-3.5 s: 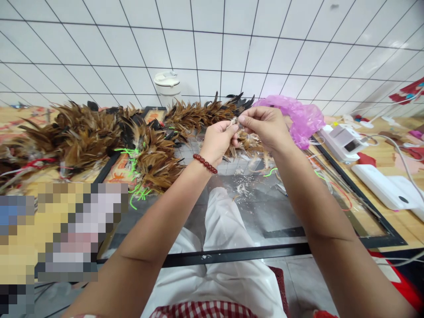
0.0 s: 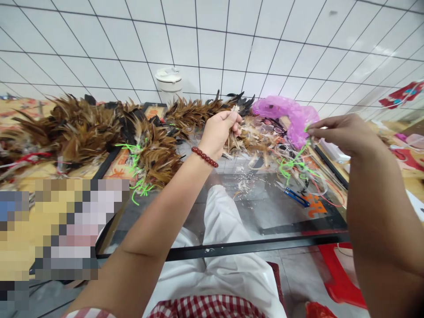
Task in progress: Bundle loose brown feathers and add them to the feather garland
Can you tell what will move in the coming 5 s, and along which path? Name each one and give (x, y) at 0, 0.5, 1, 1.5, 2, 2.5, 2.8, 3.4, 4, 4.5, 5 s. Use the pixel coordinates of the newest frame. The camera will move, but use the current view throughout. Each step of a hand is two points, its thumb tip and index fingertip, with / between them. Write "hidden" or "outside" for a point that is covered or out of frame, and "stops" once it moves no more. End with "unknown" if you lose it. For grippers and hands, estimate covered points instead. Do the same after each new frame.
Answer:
brown feather bundle: (233, 125) (235, 127) (236, 133) (217, 119) (245, 144) (249, 150) (247, 141) (255, 144) (249, 147) (250, 148) (251, 141)
neon green string: (305, 146) (305, 122) (254, 135) (254, 142) (254, 149) (254, 157) (253, 154) hidden hidden hidden (245, 134)
left hand: (242, 109)/(240, 121) (243, 113)/(242, 122) (243, 122)/(242, 130) (222, 98)/(223, 110) (255, 134)/(252, 142) (264, 140)/(259, 148) (251, 137)/(250, 147) (258, 146)/(257, 156) (248, 141)/(249, 148) (249, 149)/(249, 152) (258, 126)/(256, 137)
right hand: (311, 128)/(314, 128) (306, 122)/(307, 123) (264, 140)/(265, 144) (259, 146)/(254, 139) (247, 148)/(244, 145) (260, 137)/(257, 138) (254, 142)/(251, 140) (254, 145)/(253, 151) (252, 150)/(252, 154) (252, 149)/(253, 152) (259, 138)/(255, 130)

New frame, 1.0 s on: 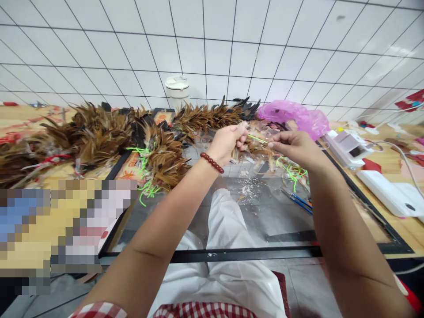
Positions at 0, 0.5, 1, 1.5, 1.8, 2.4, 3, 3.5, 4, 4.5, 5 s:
brown feather bundle: (240, 137) (222, 124) (249, 148) (253, 155) (251, 145) (260, 148) (253, 151) (254, 152) (255, 145) stops
neon green string: (258, 139) (258, 146) (258, 154) (258, 162) (257, 158) hidden hidden hidden (249, 138) (248, 138) (250, 135)
left hand: (247, 126)/(246, 134) (227, 103)/(227, 115) (259, 138)/(256, 146) (269, 145)/(263, 152) (255, 141)/(254, 151) (262, 150)/(261, 160) (253, 145)/(253, 152) (253, 153)/(253, 156) (262, 131)/(261, 141) (266, 134)/(263, 141) (259, 138)/(259, 150)
right hand: (269, 144)/(270, 148) (264, 150)/(259, 143) (251, 152)/(248, 149) (264, 141)/(261, 142) (258, 146)/(255, 144) (258, 149)/(257, 155) (256, 154)/(256, 158) (256, 153)/(257, 156) (263, 143)/(260, 135) (262, 141)/(261, 145) (261, 141)/(260, 144)

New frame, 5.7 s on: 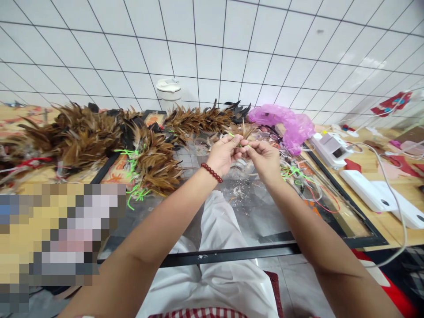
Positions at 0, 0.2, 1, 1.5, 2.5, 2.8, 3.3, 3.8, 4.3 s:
neon green string: (237, 140) (239, 141) (242, 144) (244, 146) (243, 146) (243, 146) (245, 147) (248, 145) (237, 145)
left hand: (244, 135)/(243, 140) (243, 137)/(242, 141) (251, 159)/(247, 161) (247, 148)/(247, 154) (248, 150)/(247, 146) (242, 147)/(248, 147) (246, 143)/(246, 145) (245, 140)/(243, 144) (232, 130)/(229, 138)
right hand: (243, 146)/(243, 146) (247, 149)/(243, 149) (249, 150)/(247, 152) (250, 148)/(251, 151) (249, 151)/(250, 149) (244, 154)/(243, 153) (248, 145)/(246, 145) (257, 145)/(258, 149) (246, 154)/(246, 156)

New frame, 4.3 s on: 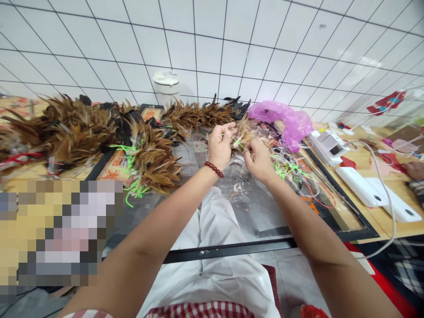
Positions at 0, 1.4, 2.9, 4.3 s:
left hand: (232, 127)/(229, 135) (233, 145)/(227, 141) (218, 150)/(220, 147) (218, 143)/(215, 147)
right hand: (246, 151)/(245, 153) (245, 154)/(245, 151) (246, 153)/(245, 152) (213, 139)/(220, 145)

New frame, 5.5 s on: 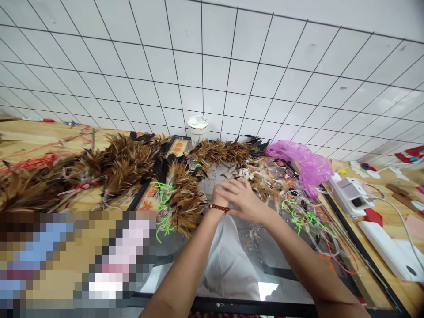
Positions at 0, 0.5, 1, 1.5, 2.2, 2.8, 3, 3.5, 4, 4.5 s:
small bunch of dark feathers: hidden (221, 176) (227, 179) (233, 182) (229, 180) (228, 178) (230, 179) (233, 184) (230, 181) (234, 184)
left hand: (235, 185)/(231, 183) (223, 180)/(222, 181) (231, 182)/(225, 185) (237, 186)/(231, 187) (234, 183)/(230, 186) (233, 182)/(228, 184) (234, 183)/(229, 186) (238, 188)/(235, 189) (235, 183)/(231, 187) (237, 186)/(234, 188)
right hand: (225, 208)/(217, 191) (234, 180)/(234, 180) (245, 176)/(246, 178) (237, 181)/(237, 183) (241, 187)/(243, 190) (236, 187)/(239, 190) (238, 180)/(240, 184) (237, 181)/(237, 183) (234, 189)/(238, 193) (236, 182)/(240, 188)

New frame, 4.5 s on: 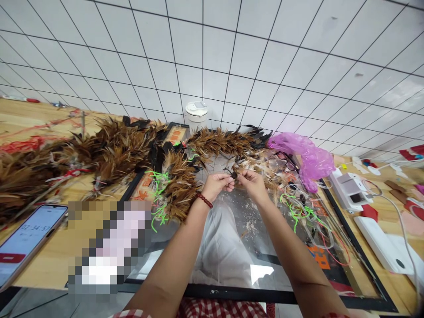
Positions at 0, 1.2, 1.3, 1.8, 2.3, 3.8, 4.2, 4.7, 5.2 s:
small bunch of dark feathers: (233, 176) (232, 176) (228, 173) (224, 170) (232, 176) (221, 166) (221, 167) (226, 169) (220, 167)
left hand: (236, 179)/(232, 179) (236, 179)/(232, 182) (234, 175)/(230, 178) (231, 172)/(227, 175) (236, 177)/(234, 181) (227, 169)/(223, 173) (228, 168)/(223, 172) (233, 173)/(229, 178) (227, 168)/(222, 173)
right hand: (235, 174)/(239, 180) (236, 175)/(235, 176) (239, 178)/(235, 174) (240, 180)/(236, 182) (242, 177)/(239, 178) (232, 169)/(227, 168) (252, 178)/(245, 179) (235, 161)/(236, 161) (250, 181)/(247, 183)

